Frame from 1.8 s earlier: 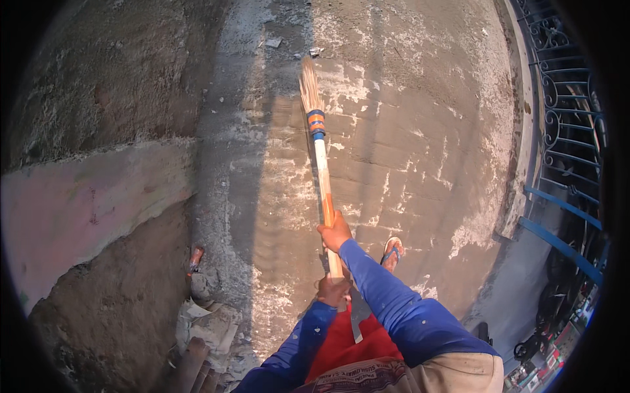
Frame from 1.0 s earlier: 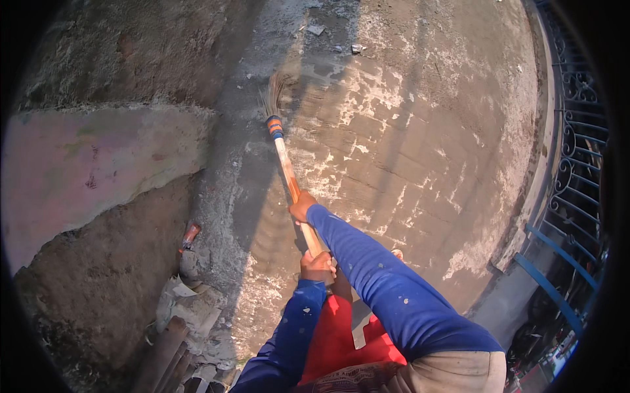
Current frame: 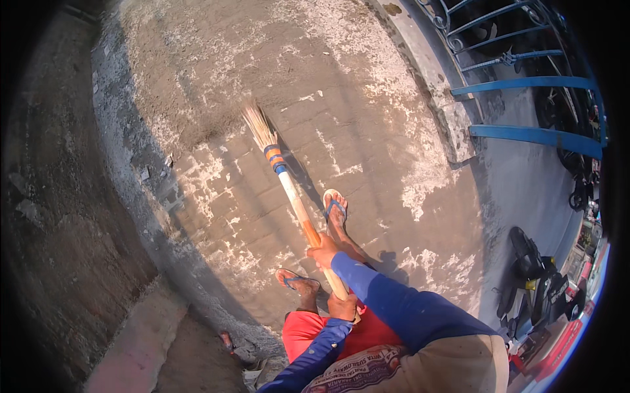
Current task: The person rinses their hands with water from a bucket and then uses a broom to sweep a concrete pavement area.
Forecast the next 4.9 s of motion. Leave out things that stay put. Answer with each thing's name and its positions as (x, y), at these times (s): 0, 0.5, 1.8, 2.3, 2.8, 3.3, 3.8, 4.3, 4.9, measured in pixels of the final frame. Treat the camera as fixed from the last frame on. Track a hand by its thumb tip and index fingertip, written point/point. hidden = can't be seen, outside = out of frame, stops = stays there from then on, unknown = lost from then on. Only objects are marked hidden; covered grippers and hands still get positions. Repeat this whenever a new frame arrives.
stick broom with wooden handle: (292, 195) (300, 170) (371, 63) (353, 61) (375, 81) (371, 86) (359, 113) (304, 94) (313, 62)
left hand: (350, 292)/(345, 289) (368, 280)/(364, 278) (241, 210)/(235, 212) (239, 199)/(235, 202) (246, 200)/(241, 204) (256, 187)/(251, 191) (297, 197)/(294, 195) (253, 183)/(247, 180) (297, 161)/(295, 161)
right hand: (308, 250)/(314, 241) (320, 233)/(327, 226) (375, 85)/(386, 94) (371, 89)/(382, 93) (370, 108)/(380, 118) (359, 117)/(367, 128) (320, 132)/(319, 148) (270, 121)/(272, 135) (293, 96)/(300, 110)

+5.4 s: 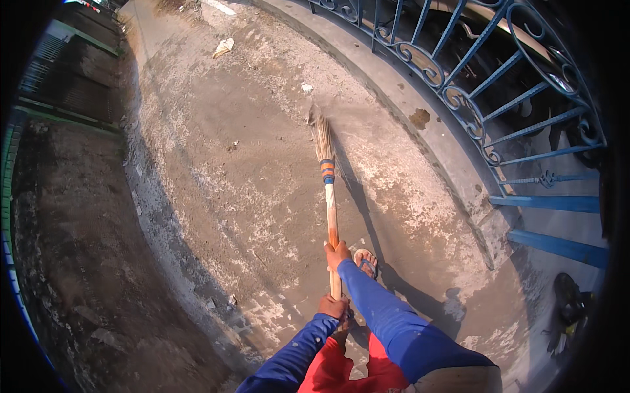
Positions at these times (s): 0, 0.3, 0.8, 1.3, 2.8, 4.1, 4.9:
stick broom with wooden handle: (331, 202) (385, 198) (346, 163) (344, 151) (290, 241) (288, 190) (244, 214)
small crumpled white paper: (307, 87) (307, 87) (307, 87) (287, 87) (236, 111) stops
dusty grey crumpled scrap: (311, 116) (282, 101) (202, 158) stops
left hand: (348, 302)/(342, 304) (382, 296)/(377, 297) (368, 247)/(366, 248) (364, 236)/(365, 237) (312, 262)/(311, 266) (299, 222)/(292, 222) (275, 230)/(268, 233)
right hand: (328, 243)/(339, 248) (367, 236)/(376, 243) (346, 197)/(355, 203) (343, 186)/(354, 189) (333, 334)/(340, 326) (286, 287)/(296, 290) (288, 291)/(298, 297)

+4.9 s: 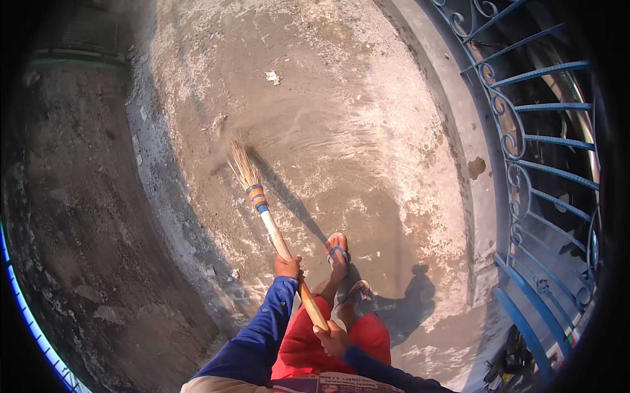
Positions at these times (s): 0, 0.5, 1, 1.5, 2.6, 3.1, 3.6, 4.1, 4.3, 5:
stick broom with wooden handle: (275, 234) (425, 108) (409, 88) (369, 55) outside outside outside outside outside outside
white and brown cardboard scrap: outside outside outside outside outside outside outside (180, 34) (154, 83) (154, 83)
left hand: (305, 254)/(296, 254) (428, 153)/(421, 153) (430, 130)/(422, 131) (411, 91)/(402, 93) (356, 15)/(348, 17) outside outside (309, 1)/(302, 5) (321, 7)/(314, 10) (299, 9)/(296, 12)
right hand: (319, 327)/(325, 329) (419, 212)/(418, 220) (426, 187)/(425, 194) (423, 134)/(422, 143) (359, 18)/(357, 29) (364, 2)/(363, 12) outside/(339, 2) (324, 4)/(332, 13) (324, 0)/(330, 8) (301, 0)/(305, 13)

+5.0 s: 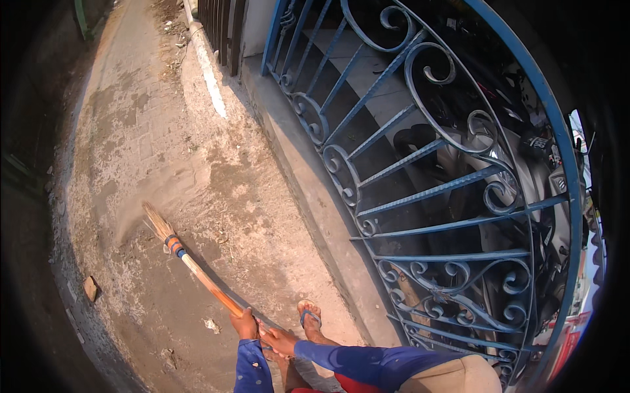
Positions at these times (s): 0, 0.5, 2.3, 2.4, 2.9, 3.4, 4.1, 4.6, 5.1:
stick broom with wooden handle: (200, 274) (208, 296) (192, 331) (219, 324) (267, 342) (259, 357) (207, 370) (190, 361) (213, 327)
left hand: (251, 305)/(247, 307) (260, 340)/(258, 342) (283, 384)/(280, 382) outside outside outside outside outside (266, 387)/(267, 386)
right hand: (262, 328)/(266, 335) (273, 366)/(272, 365) (215, 357)/(222, 352) (238, 358)/(247, 354) (274, 373)/(284, 370) (274, 382)/(280, 381) (231, 392)/(237, 385) (210, 376)/(218, 370) (231, 339)/(239, 336)

